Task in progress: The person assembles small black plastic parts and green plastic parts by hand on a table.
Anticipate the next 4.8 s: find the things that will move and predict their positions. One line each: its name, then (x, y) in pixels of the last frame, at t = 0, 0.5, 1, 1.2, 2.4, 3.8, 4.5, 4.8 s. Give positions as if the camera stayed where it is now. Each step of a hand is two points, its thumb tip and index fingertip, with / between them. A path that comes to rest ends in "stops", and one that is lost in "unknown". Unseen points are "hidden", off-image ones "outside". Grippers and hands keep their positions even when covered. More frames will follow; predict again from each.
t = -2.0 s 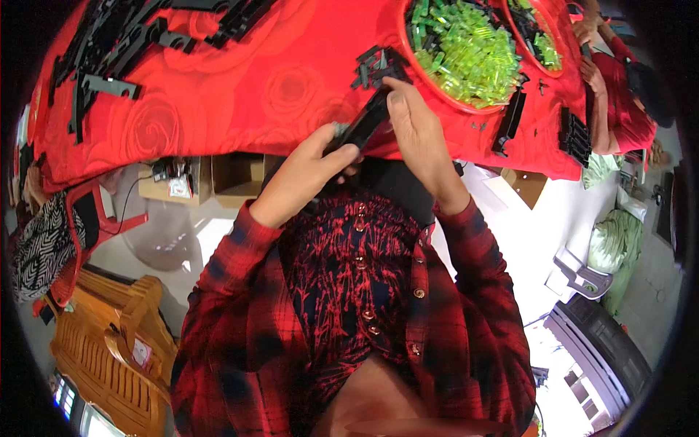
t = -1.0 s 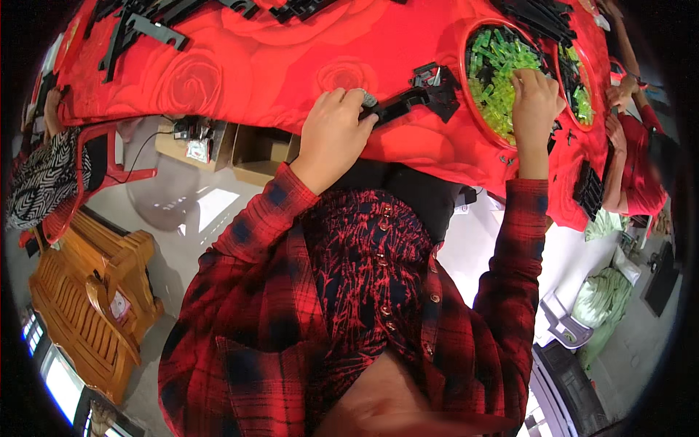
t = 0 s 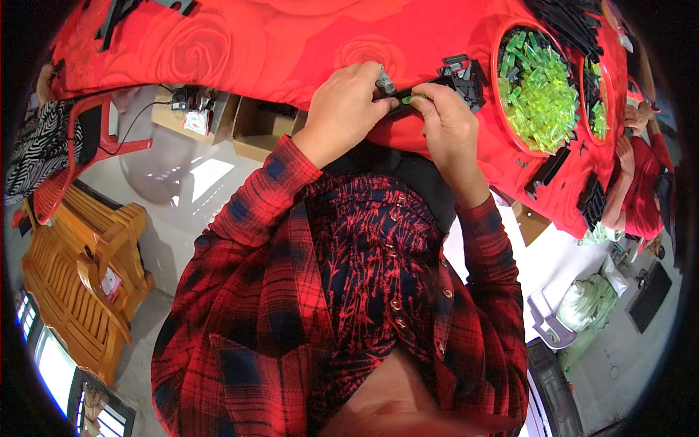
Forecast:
long black plastic slide housing: (399, 101) (399, 101) (399, 103) (399, 101) (389, 125) (403, 109) stops
small translucent green plastic piece: hidden hidden hidden hidden (492, 127) (432, 112) stops
left hand: (392, 100)/(372, 86) (394, 103)/(373, 88) (391, 105)/(377, 86) (394, 102)/(377, 86) (376, 127)/(396, 125) (396, 121)/(391, 97) (396, 122)/(392, 99) (396, 117)/(387, 93)
right hand: (417, 102)/(420, 91) (415, 111)/(418, 99) (416, 106)/(414, 95) (415, 105)/(416, 93) (502, 133)/(502, 126) (434, 117)/(441, 111) (433, 114)/(436, 110) (436, 113)/(441, 107)

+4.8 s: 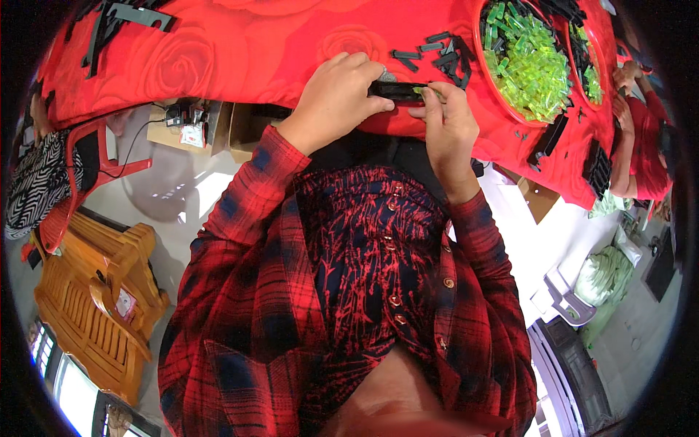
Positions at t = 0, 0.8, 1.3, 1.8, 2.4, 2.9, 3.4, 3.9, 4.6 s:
long black plastic slide housing: (391, 92) (393, 93) (400, 97) (445, 122) (432, 170) (425, 165) (425, 168) (422, 171) (423, 173)
left hand: (385, 103)/(373, 81) (387, 107)/(376, 83) (376, 120)/(360, 89) (431, 164)/(431, 128) (396, 186)/(429, 168) (411, 176)/(412, 169) (413, 175)/(417, 171) (419, 176)/(425, 174) (411, 166)/(431, 170)
right hand: (425, 94)/(430, 88) (420, 90)/(428, 86) (525, 66)/(524, 60) (487, 100)/(484, 90) (481, 126)/(473, 129) (466, 142)/(466, 117) (458, 146)/(462, 119) (434, 157)/(463, 121) (438, 145)/(462, 108)

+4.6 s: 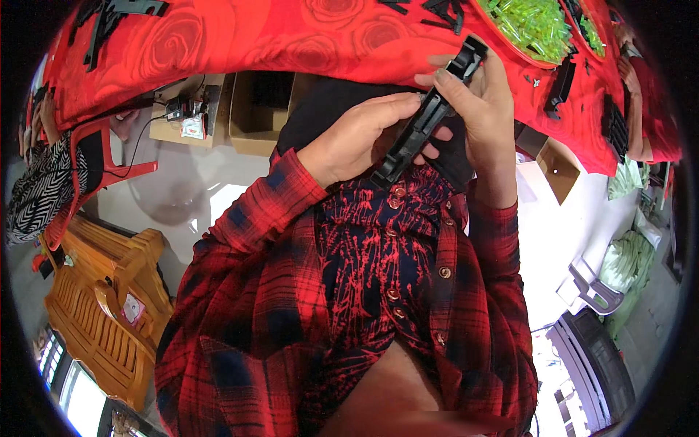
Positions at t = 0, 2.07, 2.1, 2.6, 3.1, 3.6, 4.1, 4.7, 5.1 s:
long black plastic slide housing: (430, 111) (407, 93) (407, 94) (439, 101) (437, 117) (404, 73) (416, 78) (415, 92) (414, 92)
right hand: (440, 70)/(460, 40) (419, 123)/(423, 84) (419, 123)/(423, 84) (437, 106)/(461, 70) (461, 121)/(443, 84) (472, 95)/(478, 71) (451, 97)/(467, 61) (418, 90)/(422, 75) (412, 89)/(424, 89)

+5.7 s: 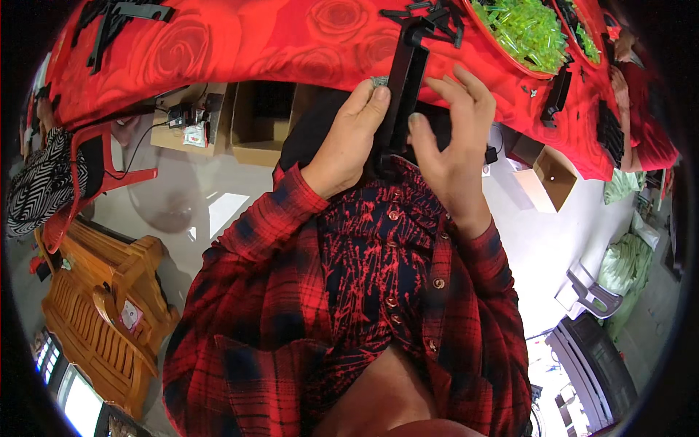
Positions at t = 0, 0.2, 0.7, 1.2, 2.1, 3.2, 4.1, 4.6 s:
long black plastic slide housing: (402, 96) (406, 92) (401, 97) (409, 98) (452, 141) (405, 81) (416, 111) (417, 118)
left hand: (383, 87)/(405, 90) (388, 91)/(408, 85) (384, 90)/(401, 88) (390, 85)/(394, 79) (412, 125)/(432, 86) (372, 72)/(414, 104) (393, 92)/(416, 125) (393, 94)/(416, 130)
right hand: (424, 117)/(438, 77) (408, 124)/(420, 77) (400, 119)/(419, 74) (399, 119)/(426, 78) (462, 137)/(421, 103) (462, 113)/(473, 84) (445, 102)/(444, 86) (459, 101)/(447, 95)

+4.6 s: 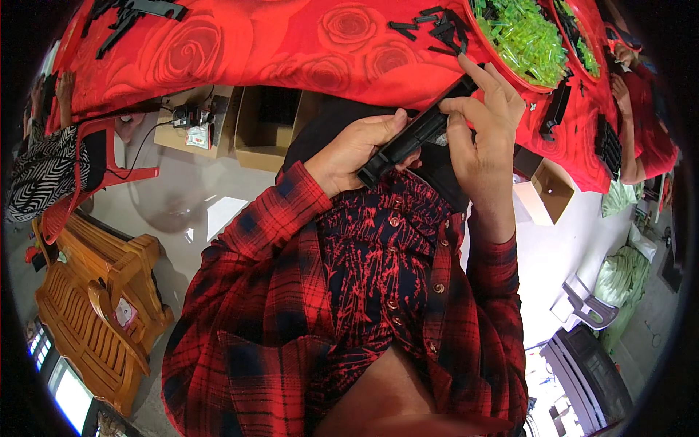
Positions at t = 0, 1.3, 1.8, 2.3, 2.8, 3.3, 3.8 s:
long black plastic slide housing: (421, 128) (419, 102) (412, 114) (404, 94) (382, 90) (412, 129) (411, 119)
left hand: (398, 104)/(419, 140) (404, 107)/(420, 119) (398, 108)/(417, 119) (388, 98)/(416, 98) (393, 118)/(399, 94) (388, 111)/(405, 134) (387, 108)/(407, 129)
right hand: (461, 113)/(450, 106) (426, 134)/(431, 117) (425, 132)/(435, 108) (431, 136)/(433, 120) (425, 133)/(422, 117) (455, 135)/(440, 113) (447, 123)/(442, 104)

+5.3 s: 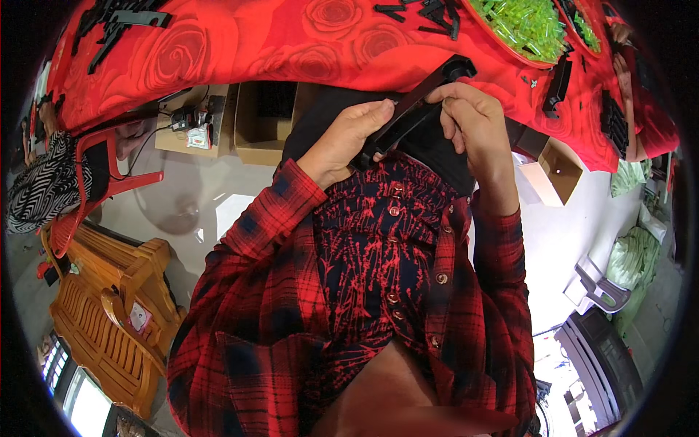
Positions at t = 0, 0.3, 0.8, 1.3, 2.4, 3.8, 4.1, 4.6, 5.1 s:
long black plastic slide housing: (410, 113) (410, 109) (417, 115) (416, 117) (416, 115) (424, 118) (424, 116) (426, 114) (426, 122)
left hand: (387, 100)/(400, 123) (387, 96)/(405, 118) (394, 100)/(416, 120) (396, 104)/(414, 125) (409, 125)/(402, 120) (417, 127)/(404, 127) (412, 124)/(405, 125) (418, 124)/(409, 123) (422, 128)/(411, 133)
right hand: (448, 100)/(429, 100) (446, 99)/(427, 90) (455, 110)/(449, 93) (437, 111)/(438, 103) (428, 116)/(429, 111) (450, 91)/(458, 71) (448, 91)/(463, 69) (443, 96)/(469, 71) (444, 115)/(474, 84)

